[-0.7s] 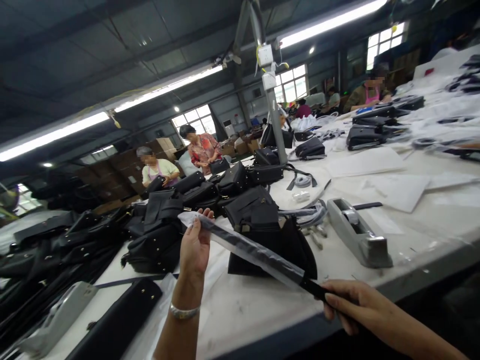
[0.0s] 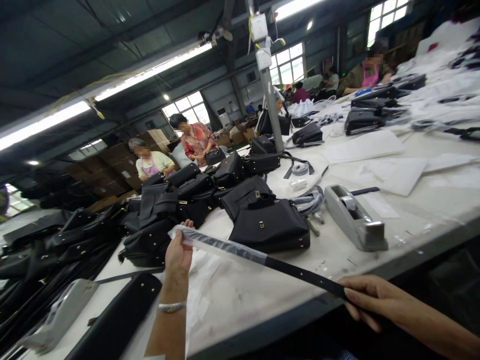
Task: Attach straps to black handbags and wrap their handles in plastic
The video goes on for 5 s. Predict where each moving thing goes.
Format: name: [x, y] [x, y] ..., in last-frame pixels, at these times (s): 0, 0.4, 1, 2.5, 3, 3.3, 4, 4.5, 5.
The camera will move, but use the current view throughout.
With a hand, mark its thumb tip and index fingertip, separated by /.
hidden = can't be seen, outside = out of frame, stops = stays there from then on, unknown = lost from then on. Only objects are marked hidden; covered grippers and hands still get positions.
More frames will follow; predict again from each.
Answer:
black strap in plastic sleeve: [259, 258] [250, 250] [243, 273] [251, 272] [242, 278] [236, 281] [220, 299] stops
left hand: [181, 231]/[188, 223] [237, 248]/[237, 249] [265, 255]/[265, 258] [294, 291]/[293, 286] [269, 287]/[277, 285] [260, 289]/[268, 285] [247, 299]/[252, 295] stops
right hand: [339, 293]/[339, 308] [333, 294]/[336, 311] [339, 294]/[339, 312] [337, 298]/[341, 317] [341, 301]/[330, 285] [335, 294]/[326, 279] [309, 290]/[305, 282] [313, 290]/[306, 275] [312, 288]/[306, 280]

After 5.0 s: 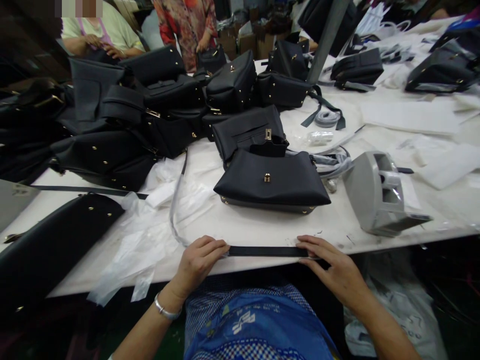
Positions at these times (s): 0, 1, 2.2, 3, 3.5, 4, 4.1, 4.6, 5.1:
black strap in plastic sleeve: [195, 249] [192, 244] [207, 243] [203, 244] [198, 250] [197, 249] [197, 250] [206, 247] [211, 241]
left hand: [222, 252]/[230, 248] [226, 242]/[225, 247] [268, 242]/[265, 247] [265, 232]/[256, 248] [261, 233]/[252, 249] [260, 233]/[251, 248] [261, 234]/[253, 249] [274, 236]/[271, 238] [268, 231]/[271, 214]
right hand: [302, 257]/[296, 245] [302, 236]/[296, 239] [308, 233]/[297, 238] unknown

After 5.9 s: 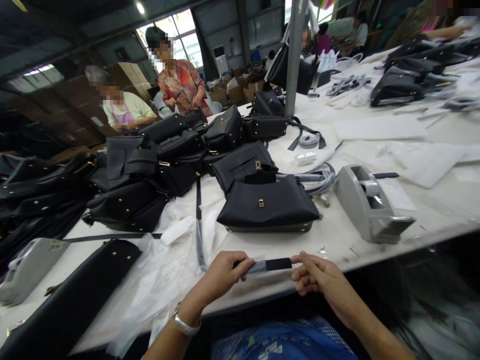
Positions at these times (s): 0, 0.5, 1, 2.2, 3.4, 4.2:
black handbag with gold clasp: [267, 205] [267, 205] [267, 205] [267, 205] [267, 205] [271, 221]
black strap in plastic sleeve: [211, 271] [215, 260] [212, 268] [210, 264] [205, 268] [196, 267]
left hand: [254, 260]/[248, 277] [257, 270]/[263, 266] [247, 273]/[258, 265] [245, 259]/[247, 263] [263, 248]/[254, 264] [258, 234]/[249, 252]
right hand: [298, 252]/[292, 262] [293, 257]/[286, 260] [292, 277]/[288, 268] [308, 270]/[303, 261] [313, 207]/[310, 199] [288, 194]/[290, 179]

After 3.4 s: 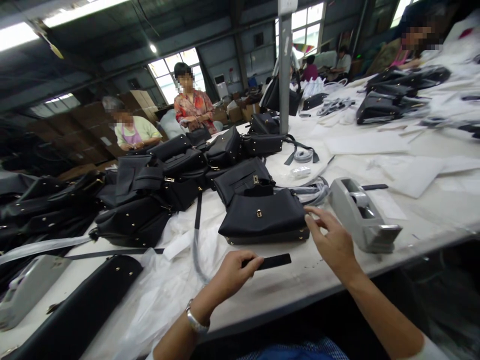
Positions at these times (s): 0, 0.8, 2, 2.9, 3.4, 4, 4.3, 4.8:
black handbag with gold clasp: [264, 217] [271, 233] [290, 286] [295, 282] [296, 278] [291, 282] [295, 283] [294, 289]
black strap in plastic sleeve: [208, 280] [200, 278] [215, 329] [235, 319] [231, 333] [237, 334] [236, 339] [232, 328]
left hand: [263, 258]/[255, 276] [257, 245]/[249, 262] [291, 258]/[267, 275] [307, 284]/[296, 251] [294, 252]/[282, 277] [295, 243]/[287, 272] [300, 263]/[291, 265] [307, 260]/[284, 268]
right hand: [307, 218]/[304, 211] [284, 206]/[285, 192] [317, 277]/[313, 247] [315, 278]/[306, 258] [336, 265]/[306, 255] [318, 271]/[305, 253] [316, 271]/[304, 250] [308, 268]/[305, 256]

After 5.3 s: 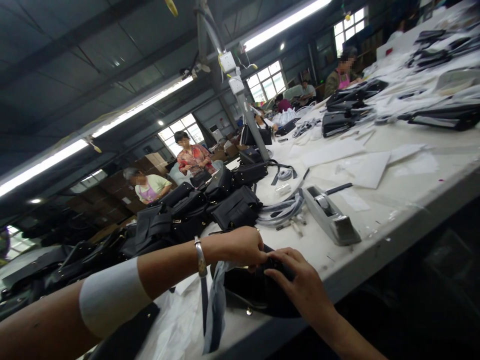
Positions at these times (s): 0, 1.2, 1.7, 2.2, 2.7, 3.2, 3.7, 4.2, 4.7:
black strap in plastic sleeve: [216, 310] [222, 321] [227, 315] [222, 315] [225, 320] [225, 324] [227, 328] [228, 331] [232, 332]
left hand: [266, 259]/[256, 270] [272, 262]/[264, 267] [270, 256]/[258, 271] [267, 262]/[256, 273] [267, 264]/[259, 274] [265, 273]/[271, 258] [264, 280]/[272, 261] [268, 282]/[275, 265] [276, 284]/[276, 274]
right hand: [270, 268]/[267, 257] [274, 265]/[267, 258] [269, 271]/[265, 258] [267, 271]/[264, 262] [268, 274]/[264, 262] [274, 270]/[271, 265] [271, 273]/[273, 275] [275, 277]/[274, 276] [285, 281]/[284, 284]

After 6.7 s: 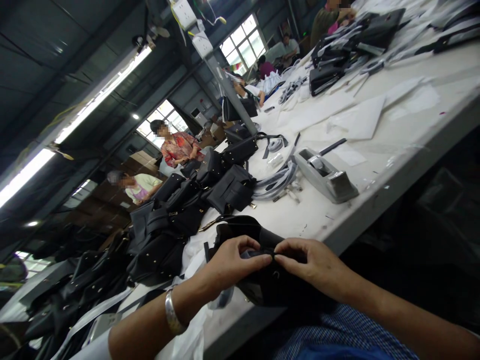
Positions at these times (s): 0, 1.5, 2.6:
black handbag with gold clasp: [264, 274] [257, 266] [244, 271]
black strap in plastic sleeve: [236, 270] [248, 267] [230, 284]
left hand: [271, 256]/[262, 251] [267, 260]/[270, 248] [212, 282]/[238, 295]
right hand: [276, 256]/[274, 259] [275, 262]/[277, 257] [236, 267]/[237, 252]

